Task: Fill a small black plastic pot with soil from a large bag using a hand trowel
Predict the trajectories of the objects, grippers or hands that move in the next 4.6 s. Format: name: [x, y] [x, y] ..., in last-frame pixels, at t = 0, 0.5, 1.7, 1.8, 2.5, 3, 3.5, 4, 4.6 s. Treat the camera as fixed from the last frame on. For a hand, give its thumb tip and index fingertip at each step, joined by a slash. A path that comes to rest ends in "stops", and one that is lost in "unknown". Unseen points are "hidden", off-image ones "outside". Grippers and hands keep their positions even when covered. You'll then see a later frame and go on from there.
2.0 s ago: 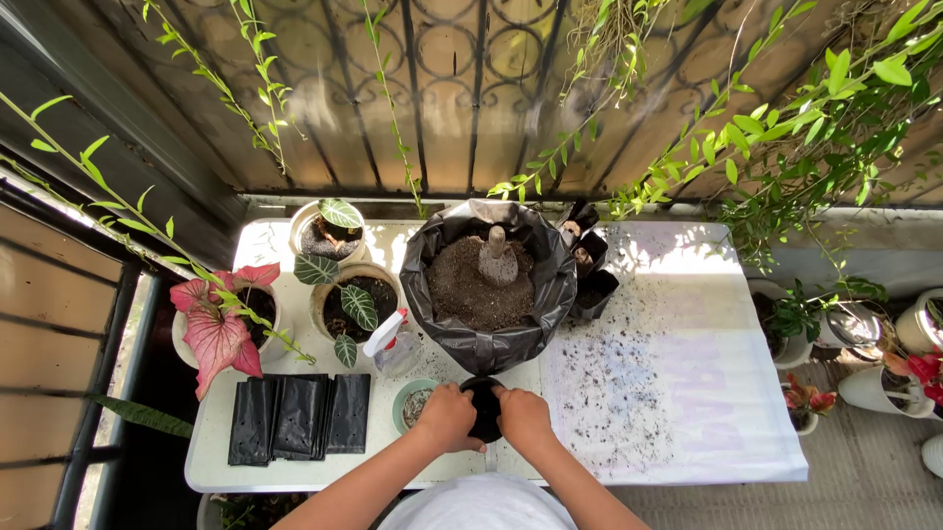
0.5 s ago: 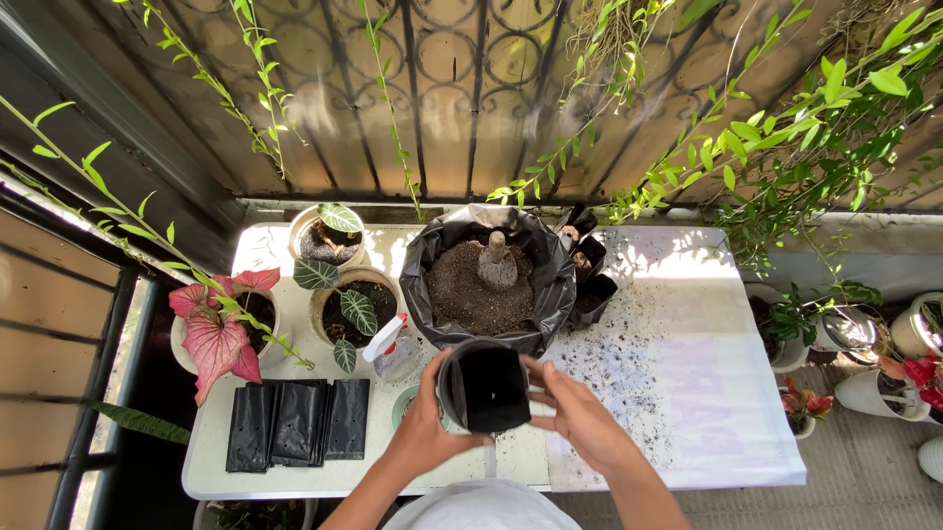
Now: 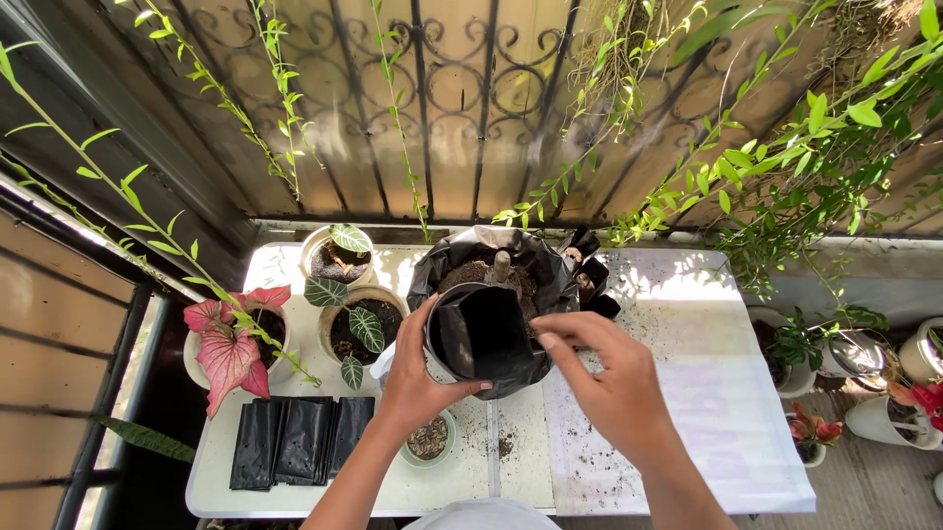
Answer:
small black plastic pot with liner: [474, 336] [481, 343] [484, 352] [483, 352] [460, 342] [411, 316] [389, 320] [398, 325] [395, 337]
hand trowel with wooden handle: [501, 271] [501, 271] [501, 271] [501, 271] [501, 271] [503, 279] [527, 296] [529, 249] [541, 257]
left hand: [488, 386]/[435, 296] [500, 398]/[454, 305] [498, 404]/[459, 318] [497, 404]/[460, 318] [472, 386]/[427, 308] [427, 356]/[372, 292] [406, 356]/[351, 300] [414, 362]/[359, 305] [411, 376]/[359, 318]
right hand: [545, 341]/[534, 326] [523, 370]/[516, 366] [516, 378]/[510, 377] [508, 376]/[506, 371] [572, 269]/[563, 263] [497, 288]/[502, 274] [533, 313]/[539, 303] [534, 272]/[540, 255] [546, 284]/[550, 268]

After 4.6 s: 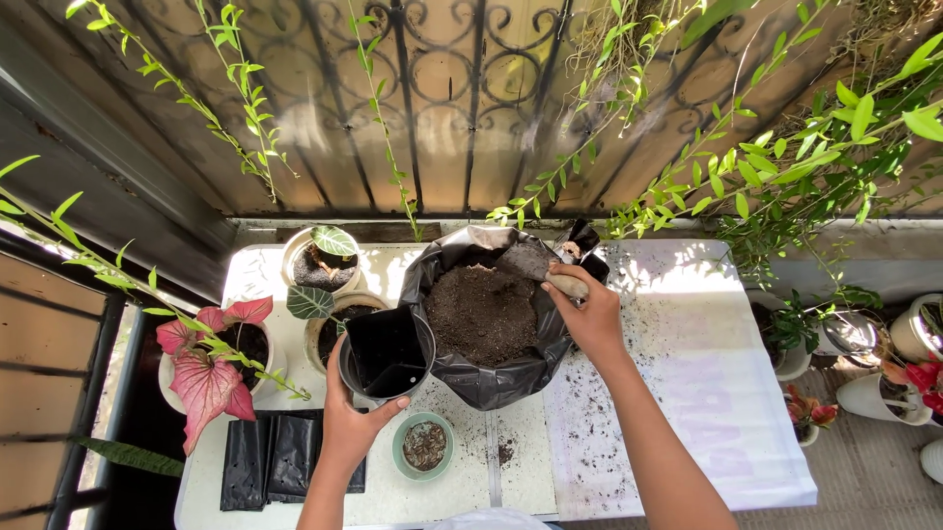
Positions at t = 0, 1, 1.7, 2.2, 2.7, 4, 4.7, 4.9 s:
small black plastic pot with liner: [386, 355] [399, 364] [400, 368] [418, 332] [454, 310] [412, 309] stops
hand trowel with wooden handle: [542, 269] [537, 280] [528, 284] [552, 289] [627, 289] [555, 277] [524, 283] [526, 285]
left hand: [405, 398]/[345, 335] [417, 408]/[357, 340] [419, 409]/[359, 342] [442, 380]/[377, 309] [476, 352]/[413, 282] [441, 347]/[369, 291] [440, 355]/[367, 295] [438, 354]/[367, 295]
right hand: [545, 290]/[549, 272] [545, 281]/[553, 275] [543, 285]/[549, 280] [586, 286]/[594, 284] [691, 274]/[698, 275] [557, 281]/[568, 271] [541, 281]/[547, 275] [545, 283]/[550, 277]

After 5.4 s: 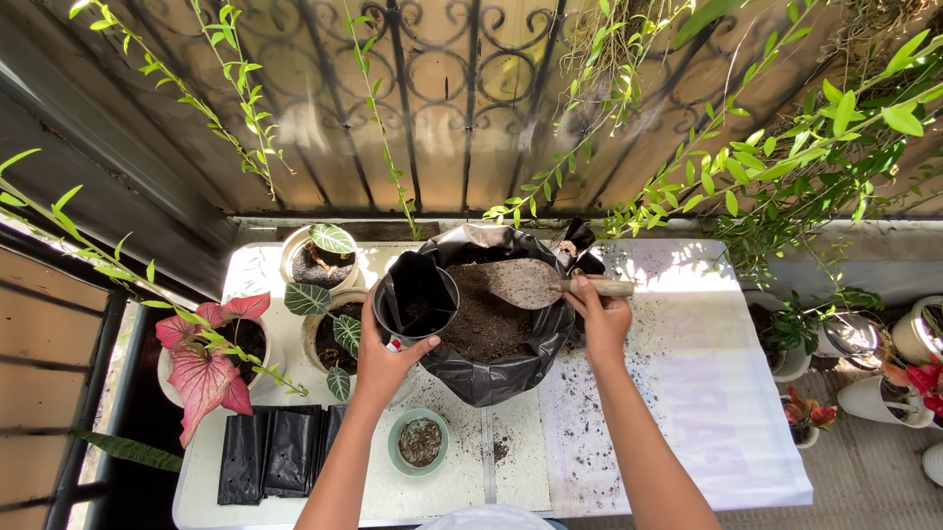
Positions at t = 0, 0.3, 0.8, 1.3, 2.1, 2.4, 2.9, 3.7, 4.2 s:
small black plastic pot with liner: [415, 300] [438, 298] [464, 304] [433, 301] [407, 317] [409, 317] [414, 307] [457, 306] [428, 306]
hand trowel with wooden handle: [547, 284] [595, 285] [583, 284] [607, 271] [534, 323] [522, 321] [555, 317] [569, 283] [617, 265]
left hand: [441, 338]/[376, 281] [461, 335]/[400, 273] [486, 341]/[430, 274] [454, 341]/[391, 282] [433, 354]/[365, 296] [435, 355]/[367, 297] [439, 342]/[375, 285] [480, 345]/[421, 279] [448, 342]/[385, 286]
right hand: [582, 283]/[591, 280] [649, 281]/[659, 279] [628, 271]/[640, 266] [658, 277]/[673, 275] [544, 309]/[555, 310] [536, 303]/[545, 304] [590, 310]/[601, 306] [611, 278]/[621, 271] [656, 269]/[675, 264]

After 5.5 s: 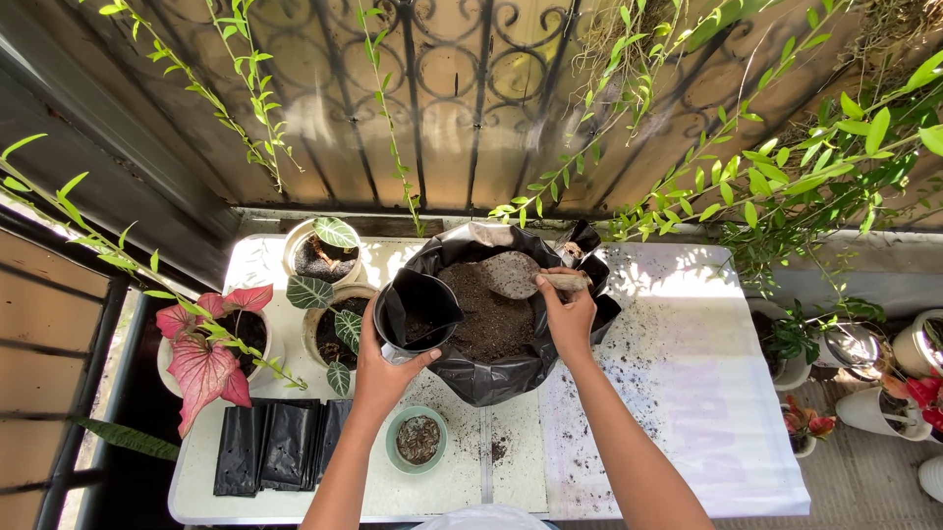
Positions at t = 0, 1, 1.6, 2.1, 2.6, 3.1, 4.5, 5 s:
small black plastic pot with liner: [415, 314] [441, 301] [466, 303] [445, 307] [437, 312] [430, 314] [453, 304] [457, 304]
hand trowel with wooden handle: [529, 277] [583, 291] [554, 288] [566, 301] [542, 288] [541, 301] [606, 295] [545, 295]
left hand: [439, 351]/[374, 291] [461, 338]/[400, 278] [488, 343]/[430, 278] [468, 345]/[402, 284] [459, 347]/[394, 289] [450, 352]/[386, 295] [474, 337]/[410, 276] [484, 338]/[421, 278]
right hand: [545, 278]/[550, 272] [631, 289]/[641, 289] [575, 296]/[586, 286] [591, 317]/[604, 302] [533, 289]/[545, 278] [549, 300]/[559, 290] [668, 290]/[679, 287] [560, 310]/[571, 292]

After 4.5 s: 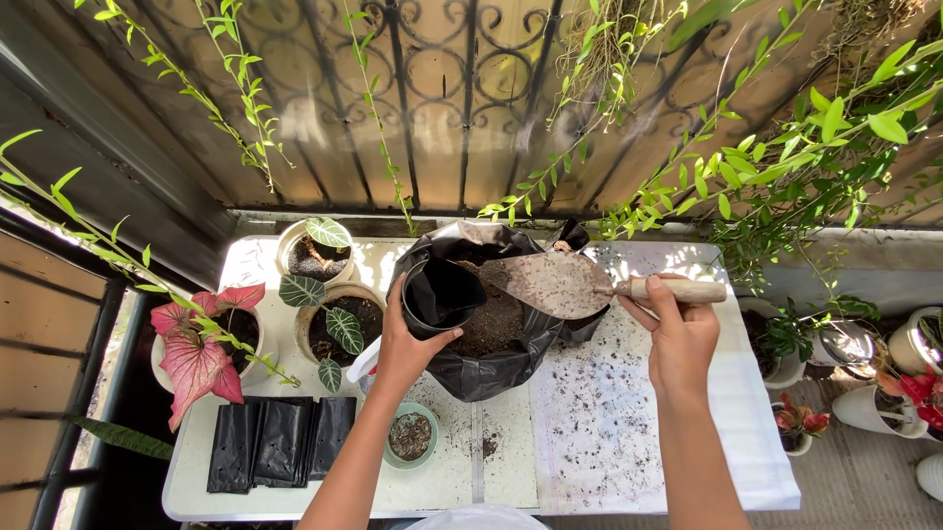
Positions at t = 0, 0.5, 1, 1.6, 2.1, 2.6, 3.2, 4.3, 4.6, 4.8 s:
small black plastic pot with liner: [441, 297] [445, 298] [417, 299] [414, 302] [436, 288] [459, 299] [450, 311] [438, 311] [415, 302] [413, 304]
hand trowel with wooden handle: [589, 287] [526, 285] [542, 312] [527, 314] [591, 309] [547, 282] [491, 326] [517, 314] [578, 281] [536, 282]
left hand: [461, 330]/[399, 271] [471, 331]/[409, 273] [439, 331]/[373, 278] [436, 335]/[372, 280] [455, 319]/[392, 263] [481, 335]/[427, 267] [468, 352]/[413, 283] [458, 351]/[403, 288] [438, 338]/[379, 283] [434, 338]/[374, 282]
right hand: [649, 281]/[661, 278] [540, 299]/[551, 282] [554, 302]/[568, 302] [553, 305]/[566, 302] [644, 303]/[658, 301] [571, 289]/[585, 280] [487, 368]/[490, 335] [529, 350]/[525, 333] [610, 282]/[628, 274] [532, 287]/[545, 279]

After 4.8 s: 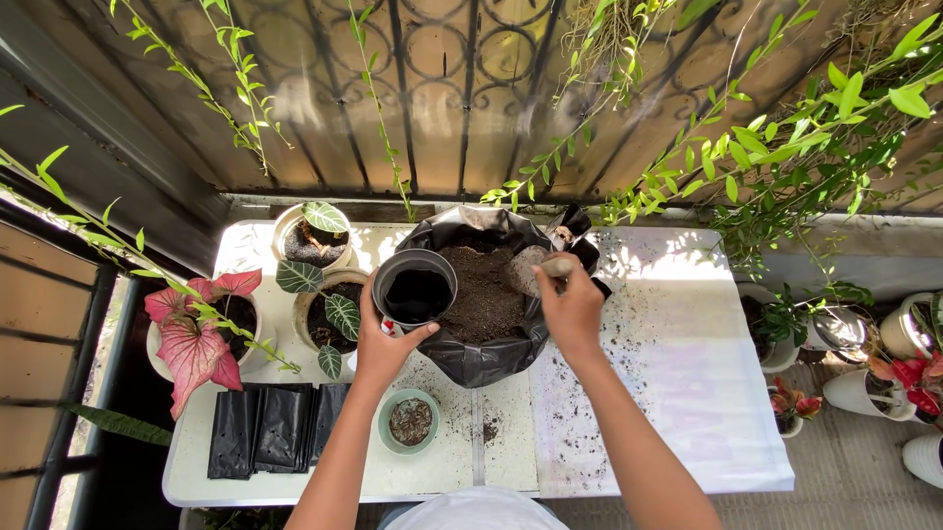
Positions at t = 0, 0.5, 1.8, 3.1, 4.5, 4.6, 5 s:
small black plastic pot with liner: [414, 291] [411, 296] [411, 297] [438, 274] [411, 280] stops
hand trowel with wooden handle: [539, 269] [533, 278] [532, 279] [588, 289] [543, 246] [525, 247] [518, 250]
left hand: [436, 326]/[374, 269] [435, 332]/[371, 274] [437, 334]/[370, 276] [459, 306]/[398, 249] [434, 311]/[372, 259] [430, 314]/[368, 262] [428, 317]/[367, 265]
right hand: [535, 274]/[548, 267] [543, 273]/[555, 269] [545, 277]/[555, 273] [638, 282]/[651, 283] [549, 255]/[558, 244] [522, 258]/[532, 246] [523, 259]/[528, 249]

